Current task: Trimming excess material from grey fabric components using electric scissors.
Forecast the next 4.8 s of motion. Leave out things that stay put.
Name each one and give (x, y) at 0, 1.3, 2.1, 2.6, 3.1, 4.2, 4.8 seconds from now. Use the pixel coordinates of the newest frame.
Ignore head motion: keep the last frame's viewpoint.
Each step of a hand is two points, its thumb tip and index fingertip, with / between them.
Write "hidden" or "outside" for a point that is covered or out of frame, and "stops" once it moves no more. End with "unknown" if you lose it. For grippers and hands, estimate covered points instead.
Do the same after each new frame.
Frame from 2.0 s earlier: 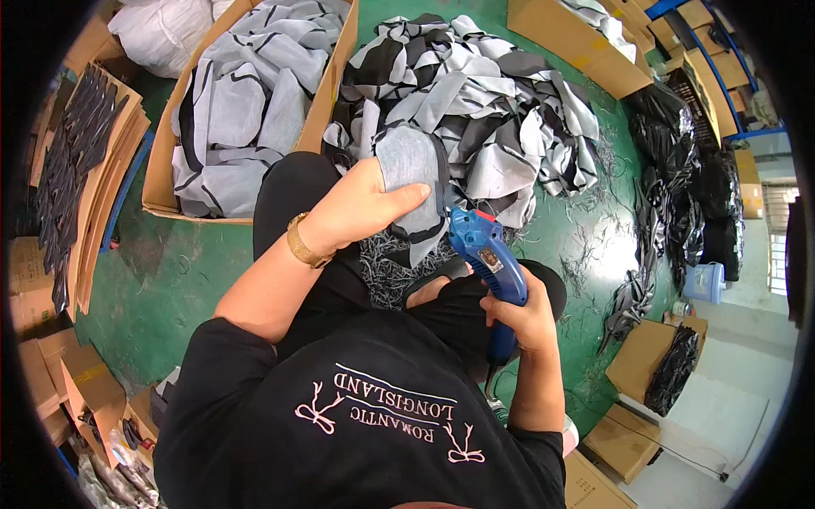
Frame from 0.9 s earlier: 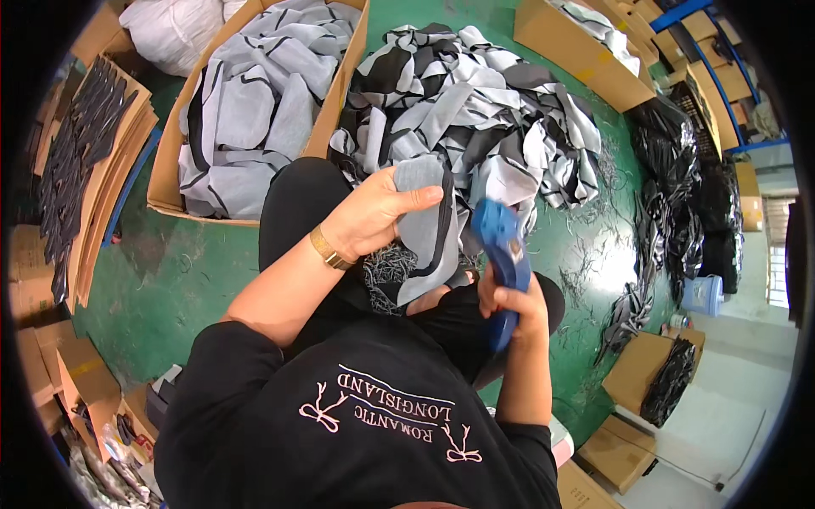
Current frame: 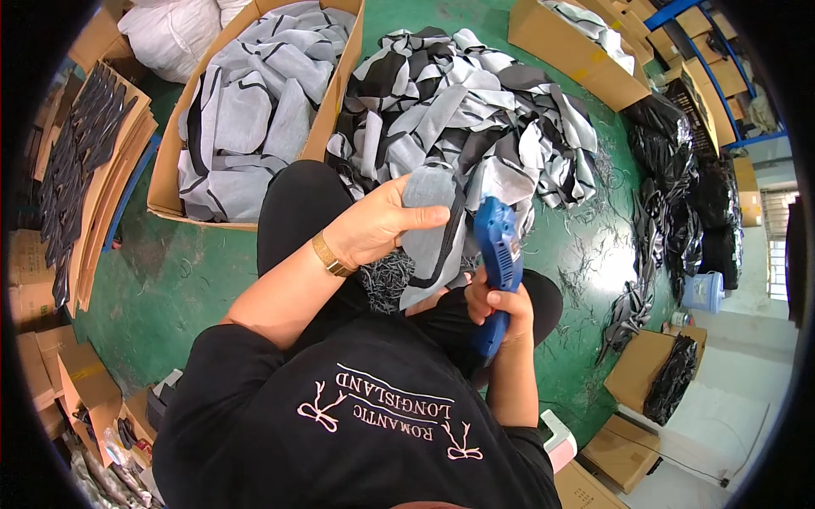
blue electric scissors: (502, 261) (495, 278) (507, 246) (487, 233) (496, 280) (502, 272) (477, 207)
grey fabric piece with black trim: (433, 235) (422, 218) (426, 226) (445, 252) (421, 172) (424, 184) (430, 216)
left hand: (440, 205)/(454, 189) (429, 210)/(432, 201) (425, 247)/(431, 238) (437, 178)/(457, 179) (446, 180)/(446, 172) (427, 216)/(422, 218) (451, 226)/(459, 210)
right hand: (494, 298)/(484, 279) (482, 314)/(484, 289) (480, 282)/(483, 257) (470, 275)/(479, 245) (479, 312)/(484, 290) (487, 309)/(487, 288) (456, 242)/(475, 221)

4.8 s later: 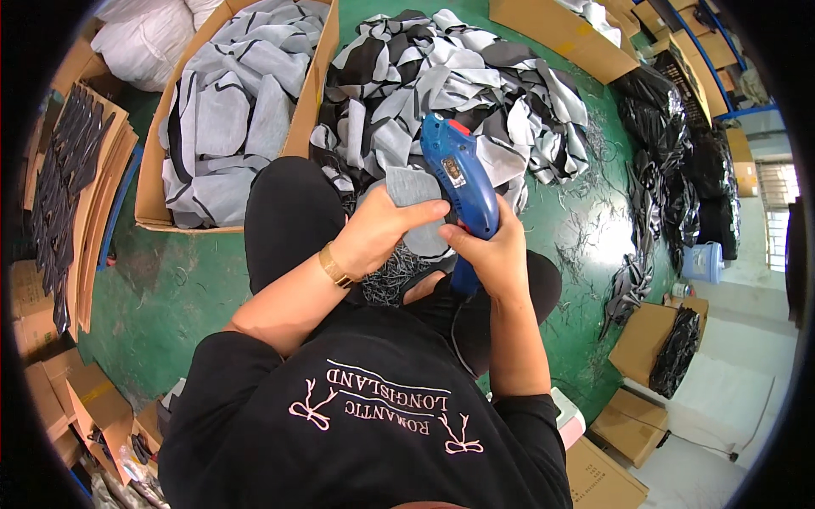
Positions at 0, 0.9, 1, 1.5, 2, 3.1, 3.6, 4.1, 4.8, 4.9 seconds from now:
blue electric scissors: (466, 191) (485, 279) (485, 276) (502, 228) (474, 202) (485, 258) (485, 264) (507, 228) (561, 200) (566, 201)
grey fabric piece with black trim: (418, 204) (423, 186) (423, 186) (427, 195) (419, 229) (416, 194) (412, 219) (417, 209) hidden hidden
left hand: (440, 212)/(447, 196) (431, 196)/(444, 180) (433, 199)/(445, 180) (439, 215)/(450, 198) (423, 187)/(434, 188) (416, 190)/(422, 178) (409, 221)/(420, 200) (392, 211)/(407, 186) (435, 187)/(432, 187) (422, 203)/(420, 201)
right hand: (446, 228)/(465, 205) (478, 316)/(469, 297) (479, 314)/(469, 296) (491, 259)/(481, 242) (458, 237)/(470, 215) (472, 289)/(478, 266) (473, 298)/(474, 272) (496, 261)/(488, 241) (554, 220)/(541, 205) (557, 220)/(543, 203)

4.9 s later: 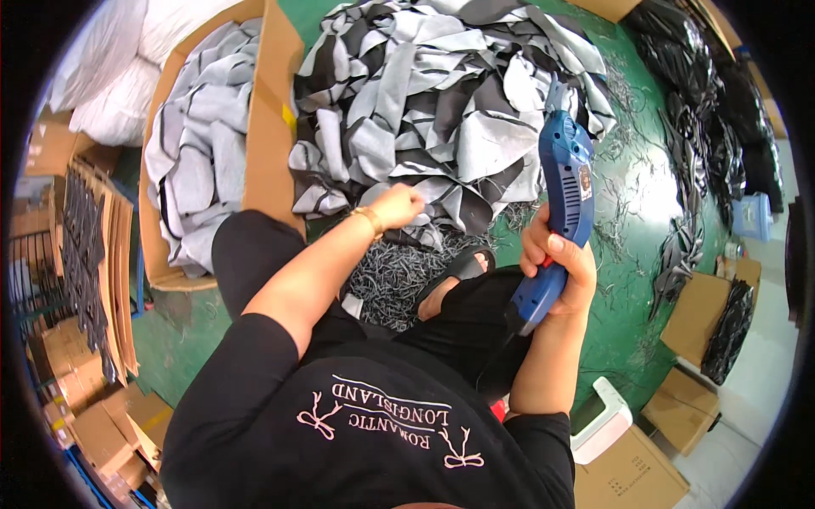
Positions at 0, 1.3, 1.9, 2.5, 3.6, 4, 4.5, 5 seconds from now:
blue electric scissors: (568, 204) (510, 213) (417, 281) (441, 345) (456, 342) (451, 343) (421, 274) (473, 320)
grey fabric piece with black trim: hidden (403, 297) (338, 279) (312, 258) (321, 270) (323, 277) (354, 298) (339, 289)
left hand: (416, 208)/(416, 204) (357, 315)/(387, 290) (348, 315)/(365, 289) (332, 276)/(337, 258) (358, 297)/(352, 276) (358, 305)/(351, 284) (377, 333)/(382, 299) (325, 269)/(337, 248)
right hand: (553, 239)/(539, 208) (491, 222)/(491, 208) (388, 325)/(416, 287) (425, 380)/(442, 354) (440, 382)/(452, 352) (437, 385)/(449, 353) (401, 327)/(431, 284) (452, 361)/(460, 326)

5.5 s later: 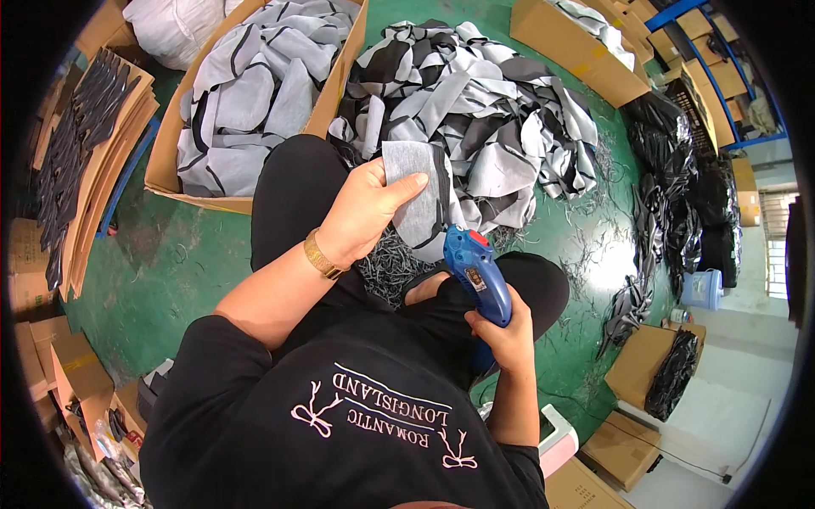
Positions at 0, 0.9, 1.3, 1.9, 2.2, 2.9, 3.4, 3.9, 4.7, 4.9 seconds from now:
blue electric scissors: (483, 282) (511, 221) (476, 206) (487, 282) (488, 276) (488, 281) (489, 269) (484, 281) (484, 277) (501, 236)
grey fabric piece with black trim: (419, 199) (434, 217) (429, 248) (421, 215) (418, 214) (408, 219) (408, 236) (409, 209) (415, 218) (424, 225)
left hand: (423, 177)/(430, 169) (439, 222)/(451, 214) (437, 207)/(450, 210) (425, 189)/(432, 181) (426, 199)/(430, 188) (412, 223)/(397, 214) (402, 247)/(405, 242) (418, 196)/(425, 182) (416, 221)/(416, 212) (428, 233)/(432, 214)
right hand: (470, 317)/(480, 293) (480, 253)/(496, 234) (450, 248)/(470, 227) (474, 317)/(484, 295) (473, 314)/(485, 290) (475, 320)/(479, 295) (474, 309)/(476, 281) (469, 319)/(477, 295) (468, 314)/(475, 291) (474, 268)/(486, 249)

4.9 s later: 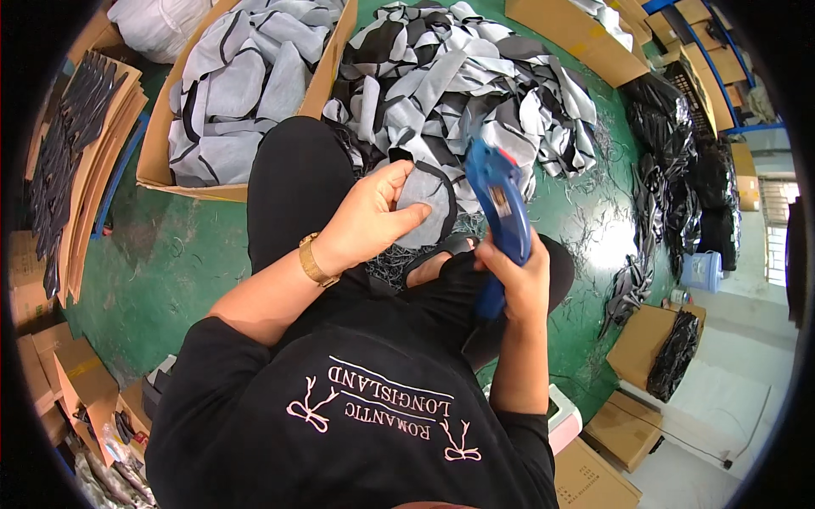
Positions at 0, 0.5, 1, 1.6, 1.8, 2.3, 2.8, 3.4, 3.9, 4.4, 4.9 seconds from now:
blue electric scissors: (504, 214) (487, 205) (496, 262) (502, 259) (504, 258) (508, 253) (492, 179) (507, 276) (507, 274) (498, 276) (497, 194)
grey fabric piece with black trim: (425, 204) (431, 228) (431, 163) (427, 164) (430, 168) (427, 181) (441, 195) (438, 172) (439, 175) (443, 189) (446, 238)
left hand: (429, 212)/(434, 193) (414, 157)/(440, 164) (445, 169)/(450, 161) (448, 182)/(456, 166) (448, 186)/(458, 172) (433, 207)/(450, 186) (458, 211)/(469, 189) (452, 177)/(457, 161) (454, 183)/(457, 162) (461, 202)/(464, 181) (461, 211)/(473, 208)
right hand: (478, 247)/(489, 227) (468, 250)/(481, 221) (483, 300)/(490, 276) (486, 298)/(489, 275) (491, 299)/(492, 275) (496, 290)/(496, 269) (468, 216)/(487, 197) (502, 312)/(489, 290) (497, 312)/(490, 290) (488, 315)/(479, 296) (473, 233)/(491, 213)

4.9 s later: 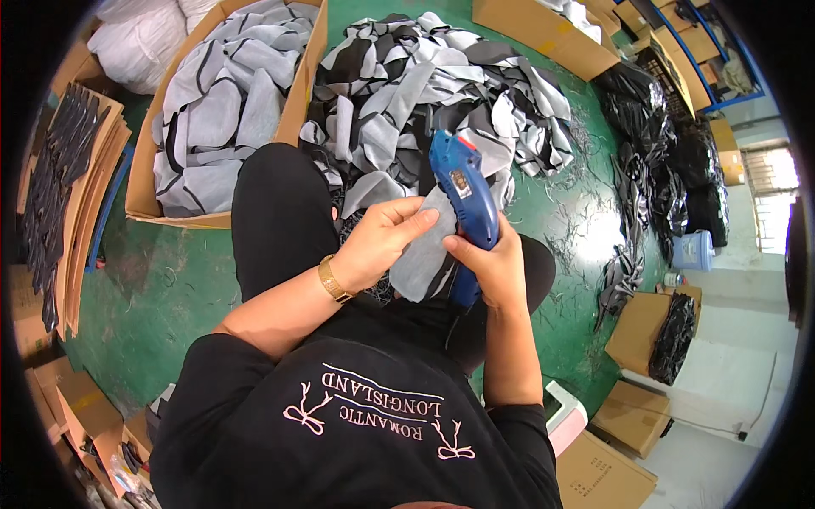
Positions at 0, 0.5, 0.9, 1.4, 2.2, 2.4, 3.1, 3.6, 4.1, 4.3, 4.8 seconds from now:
blue electric scissors: (469, 200) (482, 276) (482, 276) (483, 265) (530, 228) (539, 208) (540, 190) (522, 191) (484, 201) (465, 208) (484, 226)
grey fabric piece with black trim: (425, 248) (407, 213) (409, 219) (406, 224) (228, 101) hidden hidden hidden hidden hidden hidden
grey fabric piece with black trim: hidden hidden hidden hidden (381, 189) (381, 189) (372, 231) (405, 186) (410, 171) (395, 168) (399, 191)
left hand: (434, 220)/(446, 217) (410, 197)/(417, 178) (414, 206)/(425, 188) (412, 220)/(423, 203) (175, 131)/(159, 124) (266, 91)/(259, 76) (382, 233)/(364, 222) (418, 179)/(393, 173) (434, 203)/(439, 194) (428, 208)/(437, 190) (405, 185)/(410, 175)
right hand: (449, 240)/(465, 219) (473, 309)/(477, 286) (472, 313)/(473, 289) (476, 301)/(474, 279) (517, 258)/(513, 240) (528, 233)/(520, 218) (537, 209)/(520, 204) (513, 202)/(509, 195) (462, 228)/(472, 214) (438, 237)/(456, 218) (466, 257)/(473, 239)

